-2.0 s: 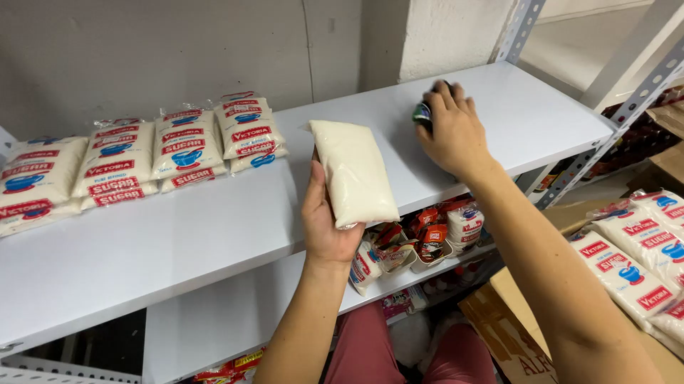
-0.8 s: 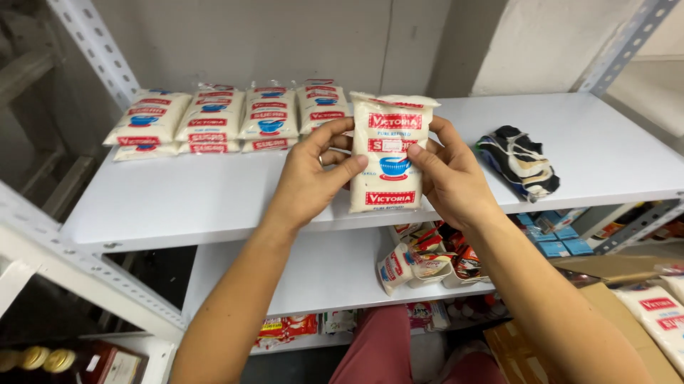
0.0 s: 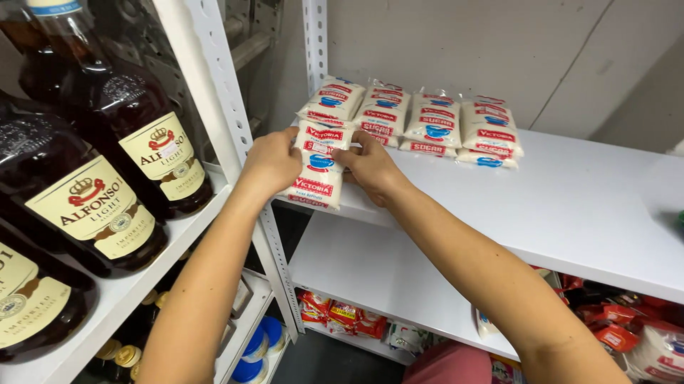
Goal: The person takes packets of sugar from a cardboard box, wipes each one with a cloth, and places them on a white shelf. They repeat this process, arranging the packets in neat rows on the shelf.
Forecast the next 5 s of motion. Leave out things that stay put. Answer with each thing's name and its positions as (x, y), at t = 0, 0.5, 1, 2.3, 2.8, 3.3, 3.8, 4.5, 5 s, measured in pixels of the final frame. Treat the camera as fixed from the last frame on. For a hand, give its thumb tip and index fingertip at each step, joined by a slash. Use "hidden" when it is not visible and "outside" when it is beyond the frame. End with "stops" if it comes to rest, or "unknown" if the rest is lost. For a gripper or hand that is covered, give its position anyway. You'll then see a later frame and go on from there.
Victoria sugar packet: (317, 165) (322, 175) (324, 153) (316, 170) (300, 162) stops
left hand: (295, 150)/(295, 129) (297, 154)/(296, 131) (342, 164)/(326, 137) (337, 130)/(325, 105) (423, 164)/(422, 114) outside outside outside outside
right hand: (333, 152)/(338, 139) (374, 136)/(370, 139) (402, 153)/(398, 148) (413, 169)/(408, 160) (471, 175)/(465, 159) outside outside outside outside

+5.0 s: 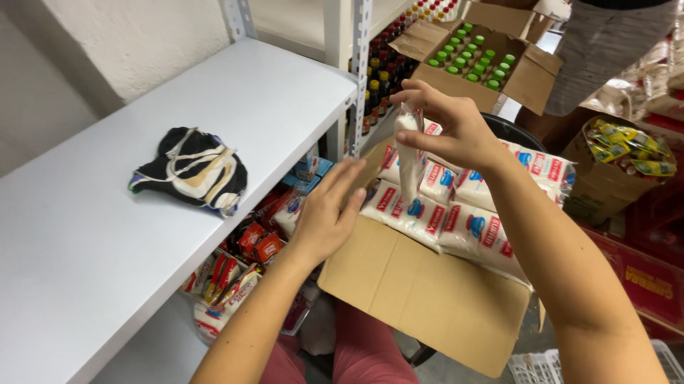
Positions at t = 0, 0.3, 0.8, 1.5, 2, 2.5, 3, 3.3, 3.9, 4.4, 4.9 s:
dark patterned cloth: (192, 171) (192, 171) (169, 165) outside (142, 290) (165, 244) (88, 203) outside outside (108, 178) (139, 196)
Victoria sugar packet: (408, 155) (253, 218) (31, 312) outside outside outside outside outside outside outside outside
left hand: (361, 191)/(361, 160) (243, 211)/(268, 148) (32, 305)/(53, 246) outside/(25, 240) outside outside outside/(1, 256) outside/(15, 247) outside outside outside
right hand: (401, 137)/(398, 106) (259, 157)/(267, 128) (170, 209)/(145, 157) outside (182, 285)/(166, 269) (151, 205)/(101, 214) (94, 203)/(70, 155) (33, 354)/outside outside (135, 206)/(94, 170) (32, 263)/(32, 205)

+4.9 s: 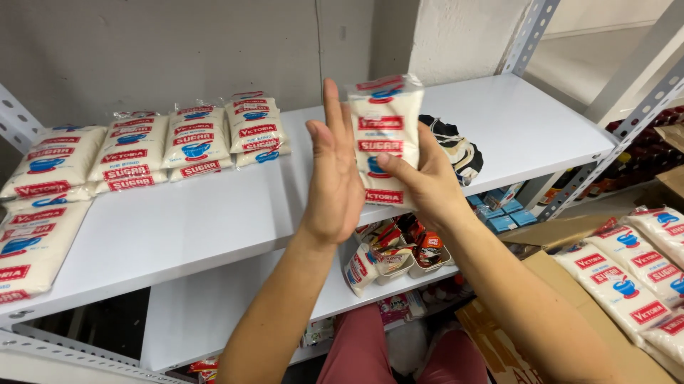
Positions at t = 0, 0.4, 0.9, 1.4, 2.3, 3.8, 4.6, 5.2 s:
Victoria sugar packet: (385, 144) (394, 135) (342, 161) (338, 165) (295, 188) (101, 234) (108, 227) (112, 222)
left hand: (309, 127)/(334, 79) (376, 169)/(361, 125) (316, 164)/(289, 124) (341, 182)/(322, 147) (309, 222)/(305, 180) (71, 203)/(23, 167) (136, 222)/(126, 190) (136, 223)/(127, 190)
right hand: (385, 153)/(388, 121) (403, 143)/(407, 109) (379, 140)/(385, 117) (346, 178)/(335, 142) (368, 153)/(361, 134) (219, 215)/(208, 194) (210, 228)/(202, 203) (211, 228)/(203, 203)

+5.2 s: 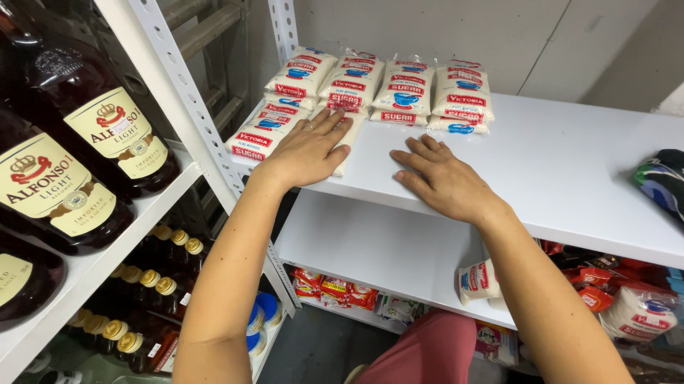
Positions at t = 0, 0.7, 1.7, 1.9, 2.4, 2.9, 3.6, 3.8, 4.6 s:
Victoria sugar packet: (264, 130) (274, 133) (295, 131) (295, 131) hidden hidden hidden hidden hidden
Victoria sugar packet: hidden hidden hidden hidden outside outside outside outside (612, 193)
left hand: (345, 147)/(346, 119) (279, 105)/(277, 91) (306, 96)/(293, 67) (441, 117)/(444, 75) outside outside outside outside (512, 178)/(565, 159)
right hand: (399, 178)/(396, 154) (398, 176)/(394, 154) (417, 180)/(409, 160) (472, 186)/(465, 162) outside outside outside outside (618, 193)/(640, 160)

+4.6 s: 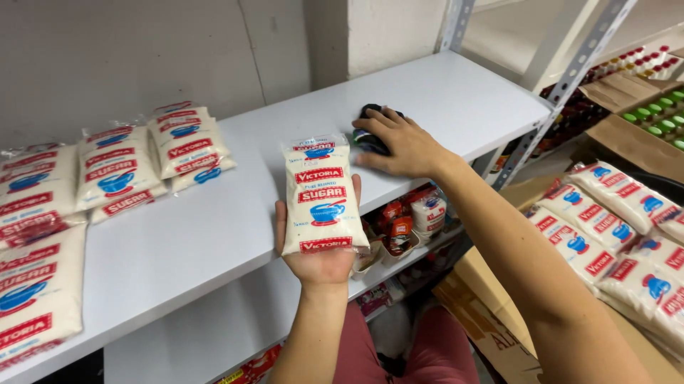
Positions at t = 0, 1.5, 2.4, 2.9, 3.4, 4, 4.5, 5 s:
dark patterned cloth: (374, 128) (413, 179) (437, 164) (384, 156) (322, 215) (395, 122) (421, 139) (421, 139)
Victoria sugar packet: (322, 197) (313, 161) (366, 179) (366, 188) (349, 153) (319, 175) (383, 162) (374, 174)
left hand: (275, 200)/(303, 160) (274, 176)/(288, 126) (305, 169)/(357, 142) (331, 176)/(367, 149) (290, 173)/(329, 140) (268, 166)/(304, 131) (354, 167)/(349, 103) (363, 155)/(343, 131)
right hand: (360, 155)/(357, 122) (431, 178)/(412, 138) (461, 131)/(421, 132) (381, 199)/(372, 147) (329, 263)/(299, 216) (393, 148)/(388, 111) (434, 157)/(388, 125) (387, 160)/(372, 155)

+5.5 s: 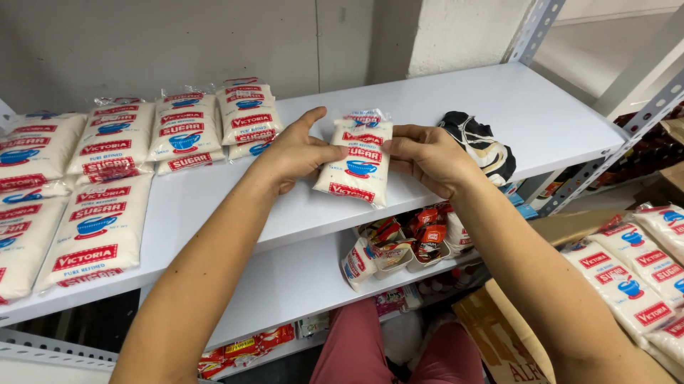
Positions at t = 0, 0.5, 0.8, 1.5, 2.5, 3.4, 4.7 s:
Victoria sugar packet: (358, 160) (352, 174) (347, 163) (199, 204) (182, 199) (178, 206) (178, 206)
left hand: (345, 153)/(325, 111) (364, 143)/(361, 128) (372, 183)/(367, 144) (238, 212)/(218, 171) (222, 196)/(201, 158) (162, 144)/(154, 112) (361, 143)/(353, 131)
right hand: (389, 143)/(385, 135) (423, 135)/(419, 112) (415, 148)/(421, 132) (376, 147)/(383, 127) (276, 178)/(280, 157) (276, 177)/(280, 158) (385, 152)/(383, 137)

